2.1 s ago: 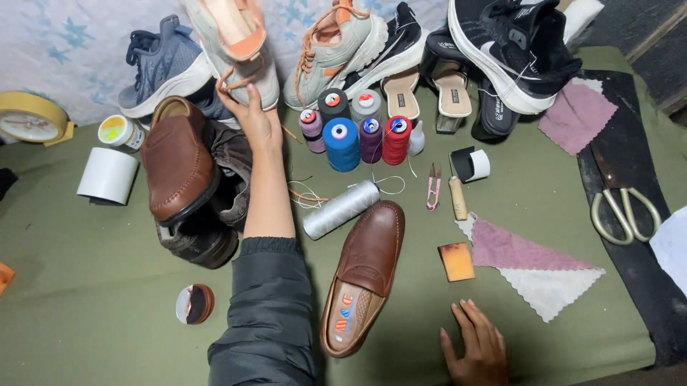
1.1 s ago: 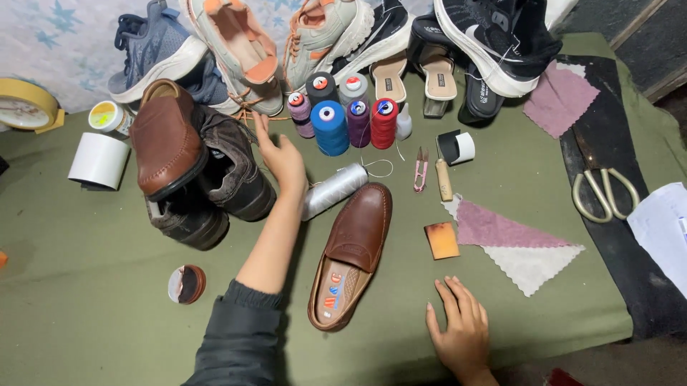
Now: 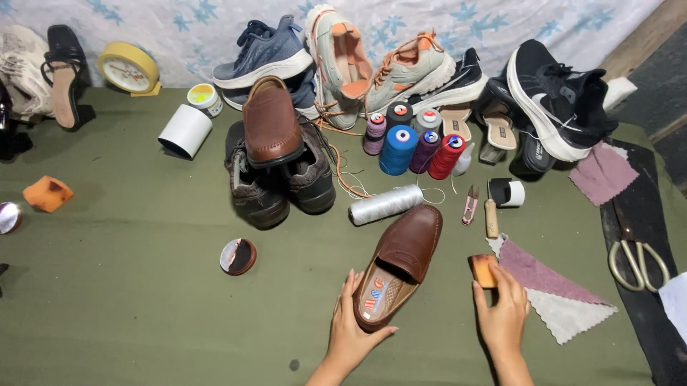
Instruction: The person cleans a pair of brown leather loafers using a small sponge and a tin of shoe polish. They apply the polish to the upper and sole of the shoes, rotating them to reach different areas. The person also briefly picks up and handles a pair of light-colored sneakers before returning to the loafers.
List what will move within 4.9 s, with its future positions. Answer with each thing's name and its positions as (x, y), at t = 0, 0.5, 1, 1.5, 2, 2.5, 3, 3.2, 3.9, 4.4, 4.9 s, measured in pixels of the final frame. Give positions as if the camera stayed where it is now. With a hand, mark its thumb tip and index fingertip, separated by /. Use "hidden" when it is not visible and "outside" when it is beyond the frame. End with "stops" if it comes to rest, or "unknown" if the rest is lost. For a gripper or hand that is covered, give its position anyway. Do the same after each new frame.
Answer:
brown leather loafer: (399, 265) (400, 267) (399, 268) (399, 269) (399, 261) (391, 266) (389, 282) stops
small orange polish sponge: (483, 270) (435, 270) (434, 268) (436, 269) (422, 296) (413, 304) (410, 288) (423, 280) (456, 251) (460, 249) (457, 262)
left hand: (396, 330)/(350, 272) (396, 328)/(359, 277) (393, 327)/(359, 277) (392, 327)/(360, 277) (393, 327)/(361, 274) (382, 323)/(350, 279) (352, 317)/(349, 298) (352, 318)/(349, 297) (352, 316)/(349, 293) stops
right hand: (476, 288)/(493, 267) (432, 286)/(443, 264) (430, 283)/(442, 260) (431, 282)/(444, 259) (416, 312)/(431, 287) (410, 319)/(426, 294) (410, 297)/(413, 283) (421, 295)/(423, 277) (445, 266)/(455, 255) (451, 264)/(462, 244) (452, 275)/(461, 261)

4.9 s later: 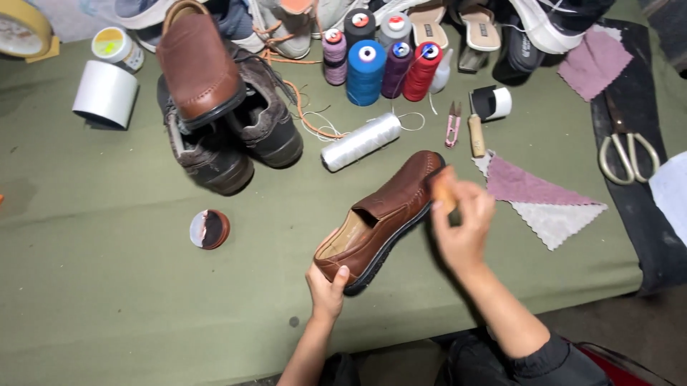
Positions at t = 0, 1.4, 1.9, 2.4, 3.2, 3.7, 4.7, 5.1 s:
brown leather loafer: (379, 221) (399, 225) (371, 203) (374, 214) stops
small orange polish sponge: (443, 189) (479, 215) (474, 214) (465, 187) (404, 212) (418, 197) (446, 187) (417, 196)
left hand: (345, 265)/(335, 236) (403, 212)/(401, 209) (390, 218)/(378, 238) (399, 234)/(392, 225) (402, 237)/(391, 223) (401, 236)/(388, 216) stops
right hand: (440, 203)/(448, 187) (477, 225)/(486, 204) (478, 227)/(483, 207) (464, 205)/(472, 181) (401, 226)/(405, 203) (411, 213)/(415, 189) (435, 199)/(441, 179) (412, 210)/(415, 189)

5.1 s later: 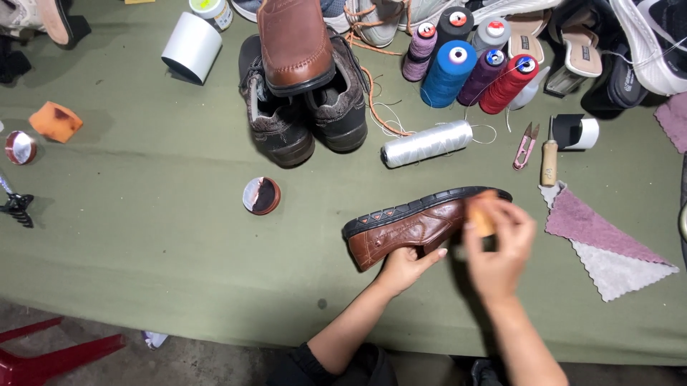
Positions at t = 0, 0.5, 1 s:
small orange polish sponge: (480, 213) (504, 219) (516, 218)
left hand: (448, 249)/(436, 222) (440, 261)/(430, 232) (430, 292)/(418, 251)
right hand: (469, 226)/(480, 206) (488, 227)/(503, 209) (502, 227)/(517, 209)

